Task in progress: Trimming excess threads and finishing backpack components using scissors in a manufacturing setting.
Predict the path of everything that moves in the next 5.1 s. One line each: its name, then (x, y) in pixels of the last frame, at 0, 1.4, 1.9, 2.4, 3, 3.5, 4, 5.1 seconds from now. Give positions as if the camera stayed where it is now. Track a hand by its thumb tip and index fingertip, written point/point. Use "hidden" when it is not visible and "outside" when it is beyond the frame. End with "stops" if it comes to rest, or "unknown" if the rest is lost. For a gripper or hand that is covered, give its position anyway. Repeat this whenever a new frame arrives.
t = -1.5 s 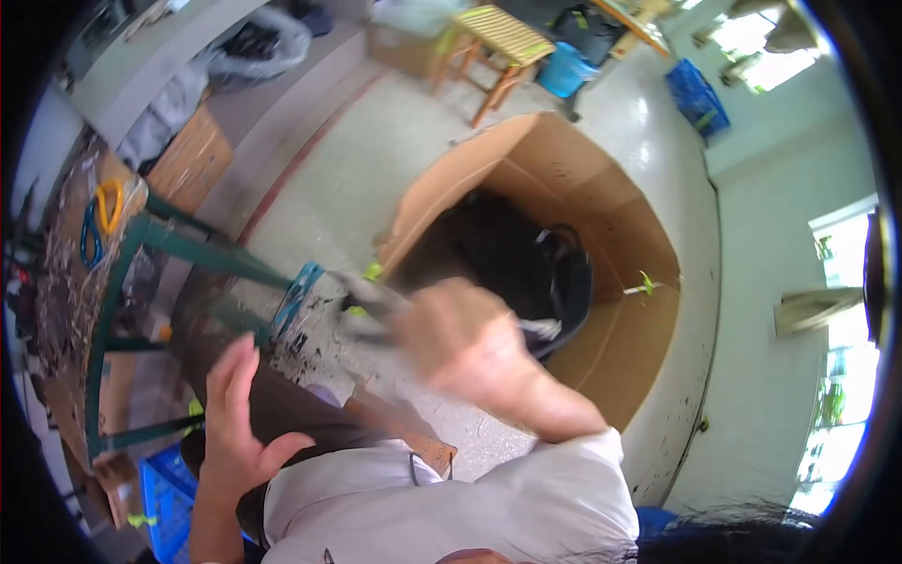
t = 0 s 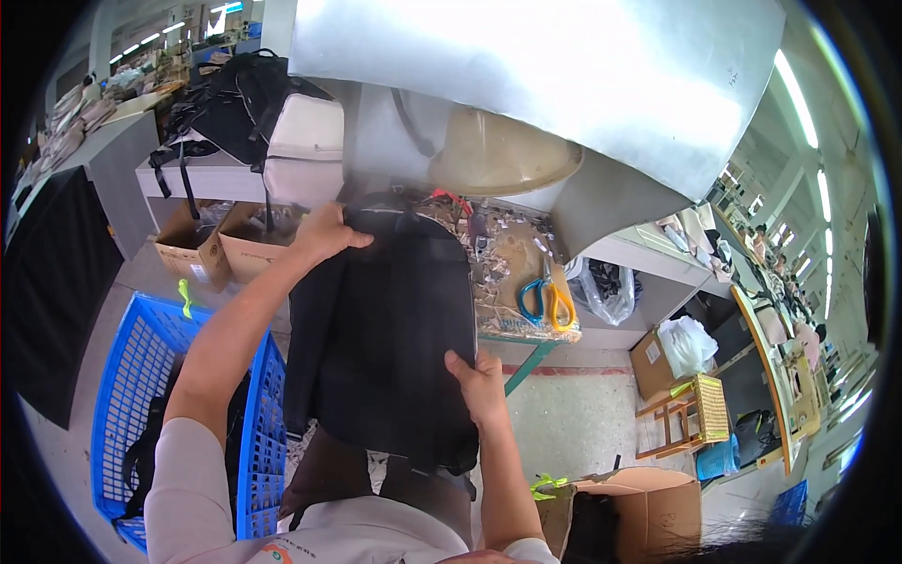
black and beige backpack panel: (392, 336) (335, 337) (349, 275) (355, 266) (223, 368) (233, 361) (309, 343) (398, 338)
left hand: (367, 241)/(359, 227) (286, 299)/(302, 267) (347, 219)/(369, 196) (364, 208)/(384, 187) (186, 363)/(191, 334) (265, 360)/(251, 358) (245, 301)/(228, 276) (348, 265)/(331, 245)
right hand: (448, 355)/(443, 345) (459, 355)/(442, 328) (438, 301)/(433, 297) (445, 296)/(439, 292) (296, 372)/(317, 316) (288, 448)/(282, 385) (406, 370)/(409, 338) (491, 378)/(486, 355)

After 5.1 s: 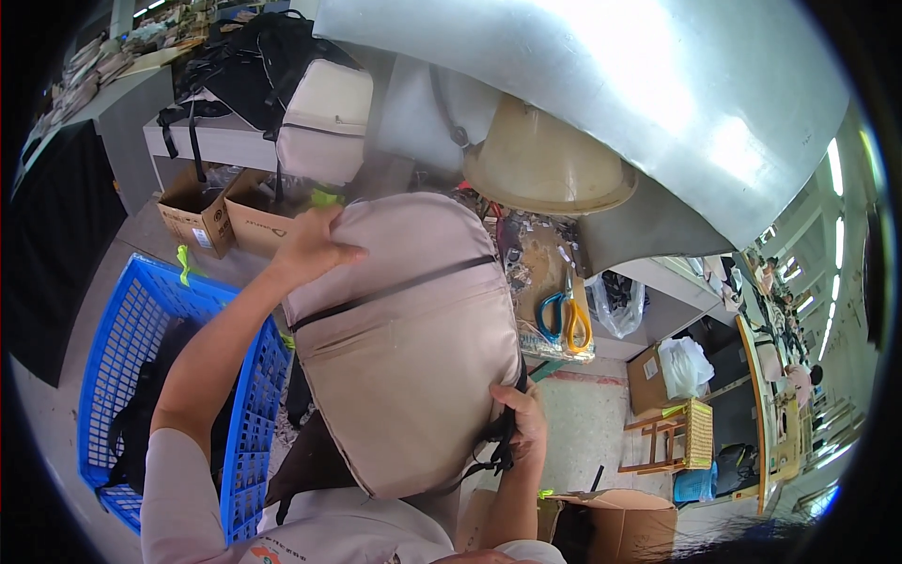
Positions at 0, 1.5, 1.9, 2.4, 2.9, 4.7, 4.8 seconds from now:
black and beige backpack panel: (406, 341) (185, 354) (259, 281) (367, 279) (379, 280) (379, 416) (379, 413)
right hand: (497, 393)/(494, 366) (289, 474)/(288, 439) (404, 384)/(403, 374) (484, 328)/(486, 315) (499, 327)/(500, 315) (462, 378)/(463, 373) (495, 356)/(496, 355)

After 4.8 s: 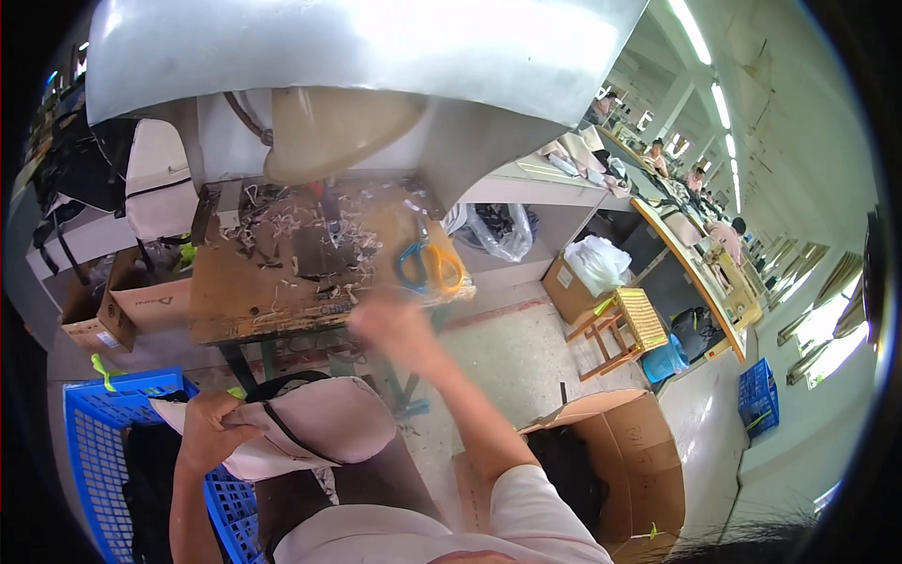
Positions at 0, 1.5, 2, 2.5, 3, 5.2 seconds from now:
black and beige backpack panel: (296, 426) (305, 426) (330, 448) (341, 451) (346, 451) (176, 481)
blue and yellow handled scissors: (426, 255) (391, 359) (418, 382) (443, 392) (434, 390) (432, 264)
left hand: (258, 434)/(233, 421) (264, 428)/(239, 418) (294, 426)/(257, 414) (322, 436)/(301, 421) (323, 440)/(307, 423) (132, 513)/(133, 513)
right hand: (372, 329)/(374, 327) (370, 391)/(375, 336) (402, 412)/(402, 371) (451, 408)/(448, 349) (454, 391)/(434, 349) (428, 269)/(433, 262)

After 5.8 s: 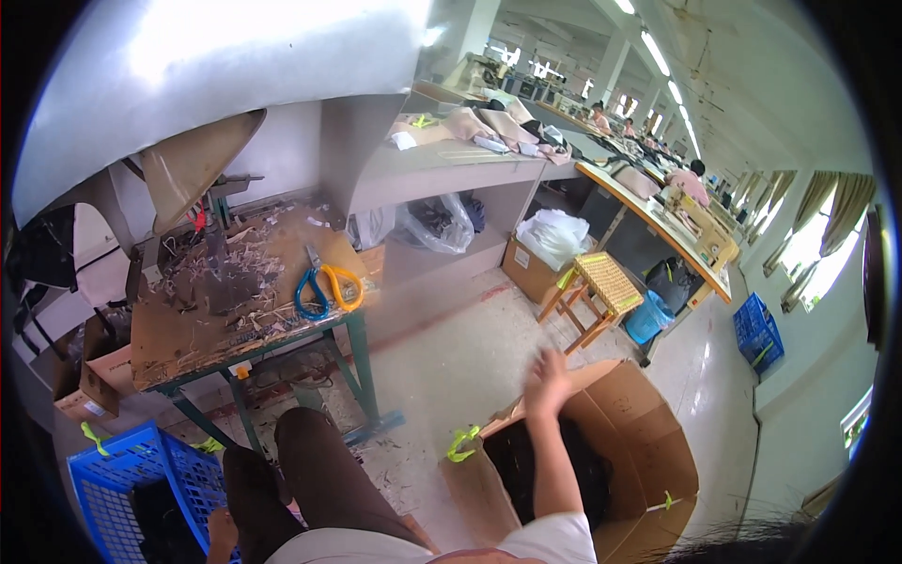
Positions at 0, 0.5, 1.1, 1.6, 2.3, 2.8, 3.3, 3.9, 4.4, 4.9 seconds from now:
black and beige backpack panel: hidden hidden hidden (528, 470) (528, 472) (476, 487) (427, 491) (277, 535) (178, 452) (187, 428)
left hand: (225, 517)/(226, 516) (219, 511)/(221, 512) (214, 512)/(216, 515) (210, 515)/(214, 519) (242, 480)/(241, 470) (356, 465)/(389, 448) (338, 460)/(339, 471) (248, 514)/(242, 500) (117, 504)/(104, 488) (101, 466)/(82, 445)
right hand: (535, 368)/(538, 354) (512, 499)/(531, 485) (486, 513)/(493, 504) (490, 512)/(495, 506) (566, 457)/(567, 460) (370, 524)/(382, 520) (229, 558)/(231, 551) (236, 496)/(163, 430) (147, 386)/(141, 363) (229, 418)/(237, 394)

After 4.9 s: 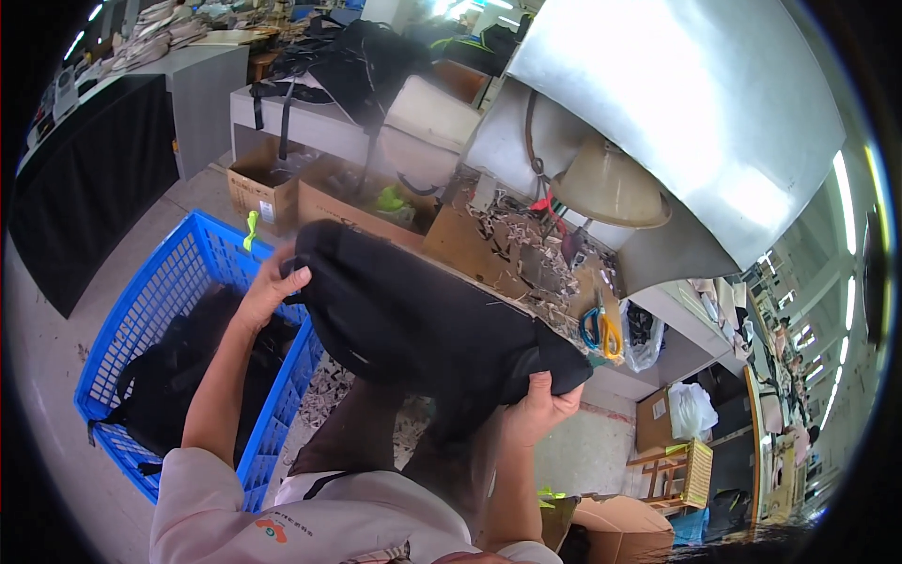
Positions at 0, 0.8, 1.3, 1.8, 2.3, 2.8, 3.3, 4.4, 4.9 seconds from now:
black and beige backpack panel: (430, 327) (419, 369) (412, 372) (413, 370) (410, 372) (422, 367) (456, 356) (455, 327) (431, 343)
blue and yellow handled scissors: (600, 324) (598, 321) (589, 405) (569, 425) (557, 423) (586, 381) (602, 321) stops
left hand: (309, 272)/(297, 238) (353, 244)/(356, 236) (343, 245)/(342, 234) (319, 243)/(312, 237) (316, 251)/(310, 248) (339, 258)/(340, 248) (456, 258)/(459, 256) (516, 232)/(507, 230) (377, 318)/(383, 297)
right hand: (542, 365)/(560, 356) (594, 331)/(607, 335) (563, 429)/(576, 381) (551, 457)/(560, 403) (535, 444)/(550, 406) (569, 401)/(585, 375) (596, 329)/(607, 326) (526, 342)/(517, 340) (450, 410)/(461, 399)

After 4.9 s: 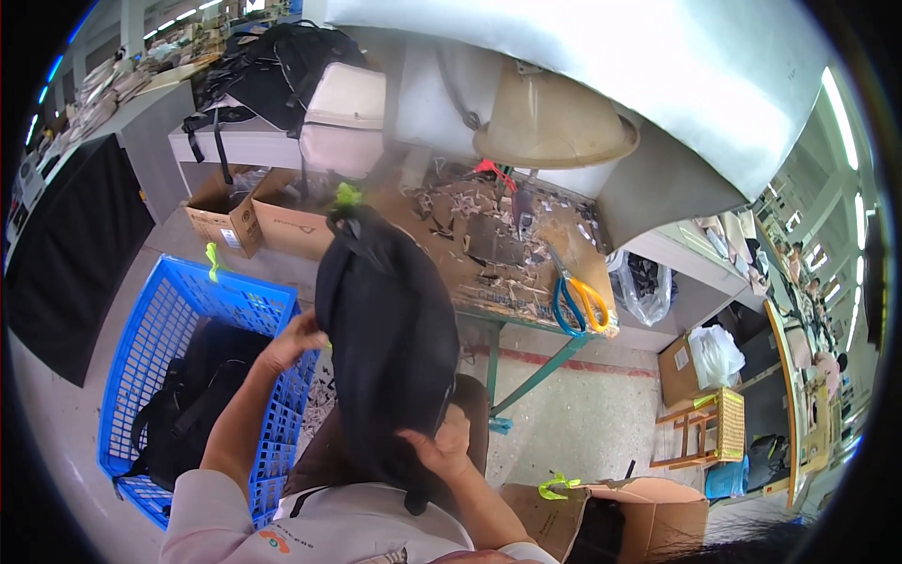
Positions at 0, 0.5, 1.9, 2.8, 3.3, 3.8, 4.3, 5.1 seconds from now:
black and beige backpack panel: (388, 345) (372, 277) (411, 249) (235, 383) (259, 388) (314, 380) (393, 305) (421, 302)
left hand: (321, 331)/(330, 305) (291, 232)/(312, 206) (430, 175)/(446, 180) (242, 343)/(227, 323) (301, 308)/(314, 296) (286, 290)/(291, 261) (379, 189)/(378, 176) (409, 180)/(400, 169)
right hand: (394, 428)/(404, 415) (495, 400)/(495, 383) (476, 313)/(479, 307) (206, 453)/(252, 371) (299, 401)/(289, 372) (390, 412)/(373, 385) (497, 327)/(484, 316) (526, 307)/(511, 301)

